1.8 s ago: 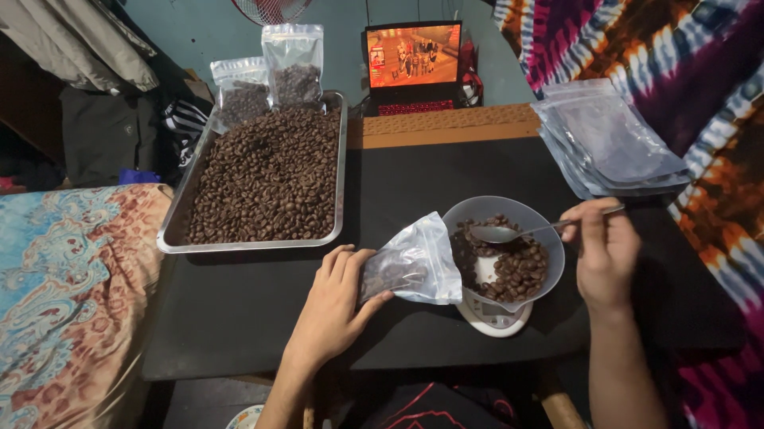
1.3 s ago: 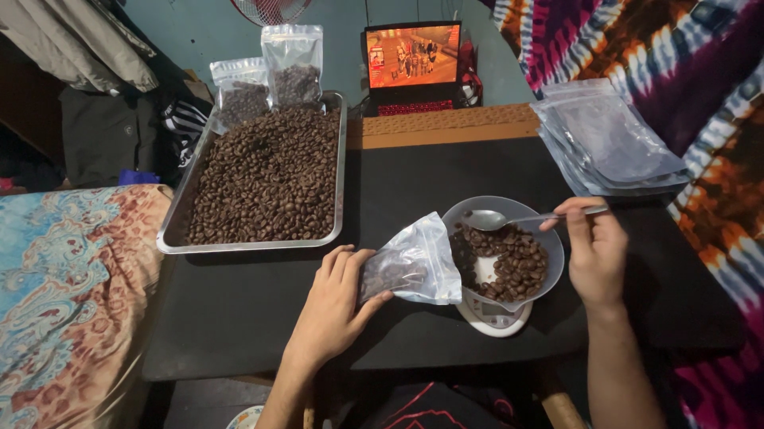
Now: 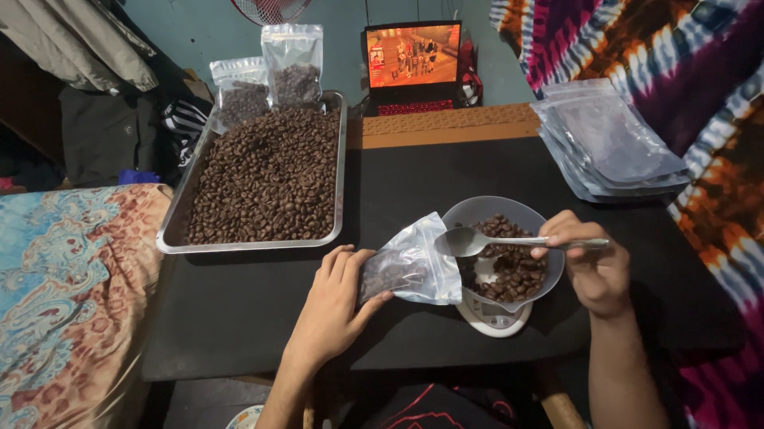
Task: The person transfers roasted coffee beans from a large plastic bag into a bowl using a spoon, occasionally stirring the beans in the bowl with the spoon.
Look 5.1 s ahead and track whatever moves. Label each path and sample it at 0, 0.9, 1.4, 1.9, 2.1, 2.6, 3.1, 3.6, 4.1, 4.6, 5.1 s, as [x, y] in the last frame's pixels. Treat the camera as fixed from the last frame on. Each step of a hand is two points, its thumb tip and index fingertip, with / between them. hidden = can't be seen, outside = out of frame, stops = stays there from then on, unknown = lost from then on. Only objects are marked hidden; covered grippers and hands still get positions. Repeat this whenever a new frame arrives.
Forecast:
metal spoon: [522, 241] [534, 223] [529, 225] [540, 214] [543, 211] [536, 213] [550, 209] [555, 206] [528, 240] [549, 227] [540, 225]
right hand: [571, 254]/[551, 244] [577, 204]/[561, 215] [564, 207]/[550, 216] [581, 199]/[567, 206] [587, 199]/[569, 203] [576, 200]/[558, 205] [592, 198]/[575, 202] [609, 199]/[588, 203] [574, 237]/[552, 233] [599, 220]/[579, 222] [580, 204]/[567, 216]

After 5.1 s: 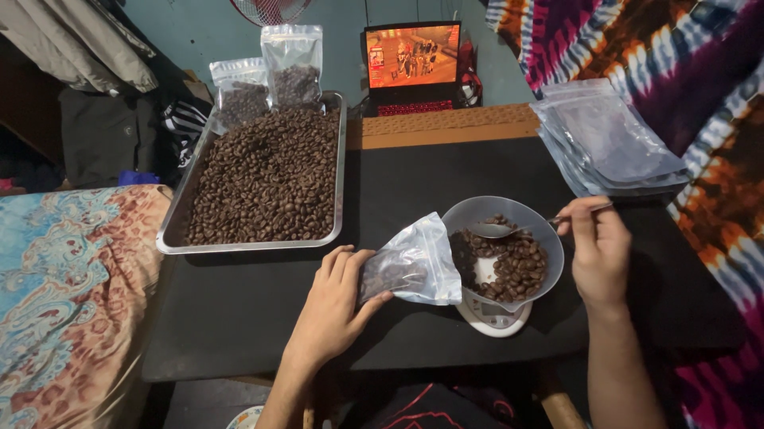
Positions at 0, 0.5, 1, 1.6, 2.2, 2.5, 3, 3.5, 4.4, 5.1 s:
metal spoon: [540, 225] [541, 220] [545, 214] [532, 238] [526, 242] [517, 248] [502, 254] [495, 262] [459, 311] [516, 261]
clear zip pouch partly filled with coffee beans: [412, 263] [412, 265] [414, 265] [414, 266] [415, 266] [413, 265] [410, 260] [405, 264] [413, 304] [401, 276]
left hand: [389, 294]/[373, 255] [389, 295]/[372, 255] [392, 296]/[375, 254] [391, 297]/[375, 253] [391, 296]/[375, 254] [390, 295]/[374, 253] [385, 292]/[369, 251] [375, 293]/[366, 259] [404, 358]/[372, 266] [398, 315]/[371, 261]
right hand: [579, 204]/[567, 216] [577, 203]/[564, 213] [591, 203]/[574, 209] [583, 227]/[564, 232] [572, 245]/[553, 243] [558, 261]/[536, 250] [535, 264]/[522, 263] [533, 277]/[522, 276] [492, 298]/[463, 308] [579, 251]/[551, 257]

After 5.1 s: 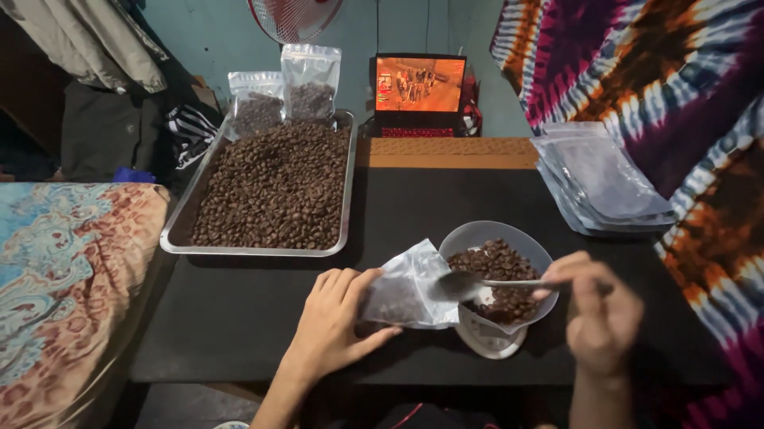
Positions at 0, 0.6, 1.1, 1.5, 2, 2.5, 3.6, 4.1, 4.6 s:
metal spoon: [521, 284] [553, 253] [543, 253] [542, 246] [531, 263] [518, 268] [545, 253] [537, 252] [539, 243]
right hand: [581, 277]/[553, 282] [604, 237]/[586, 246] [586, 240]/[569, 249] [591, 238]/[570, 245] [593, 259]/[563, 258] [570, 272]/[549, 268] [593, 236]/[576, 249] [578, 234]/[564, 247] [588, 235]/[571, 241]

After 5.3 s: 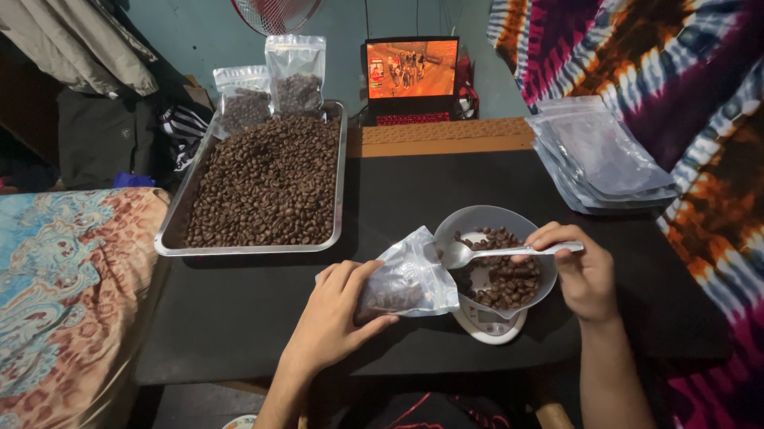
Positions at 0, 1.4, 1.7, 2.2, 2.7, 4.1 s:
metal spoon: [510, 251] [542, 234] [538, 231] [538, 224] [537, 229] [544, 236]
right hand: [559, 252]/[537, 248] [582, 215]/[571, 228] [582, 215]/[569, 224] [585, 214]/[571, 218] [590, 222]/[571, 223] [594, 217]/[579, 227]

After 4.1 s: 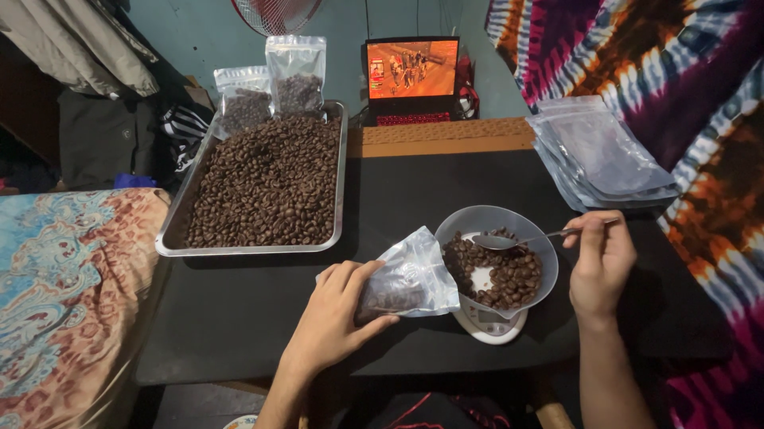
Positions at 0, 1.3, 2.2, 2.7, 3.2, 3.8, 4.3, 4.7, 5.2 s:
metal spoon: [544, 236] [538, 223] [523, 239] [513, 246] [536, 238] [522, 232] [527, 228] [530, 228] [535, 223]
right hand: [595, 217]/[580, 227] [586, 213]/[571, 216] [578, 231]/[556, 229] [563, 251]/[546, 245] [581, 215]/[568, 226] [567, 216]/[553, 223] [575, 215]/[559, 221] [575, 215]/[560, 221] [586, 215]/[569, 218]

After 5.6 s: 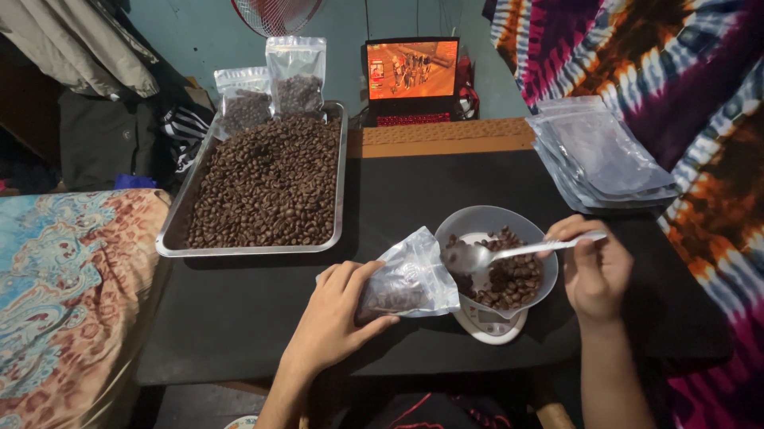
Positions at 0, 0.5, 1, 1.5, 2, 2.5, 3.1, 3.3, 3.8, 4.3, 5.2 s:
metal spoon: [525, 249] [507, 258] [548, 236] [540, 231] [539, 226] [544, 227] [550, 226] [551, 224] [548, 230] [553, 230] [525, 237]
right hand: [583, 240]/[562, 240] [550, 268]/[535, 258] [608, 218]/[591, 228] [584, 214]/[570, 223] [588, 215]/[574, 218] [592, 213]/[577, 221] [599, 215]/[582, 221] [600, 215]/[584, 219] [596, 216]/[580, 222] [601, 214]/[586, 223] [581, 224]/[562, 224]

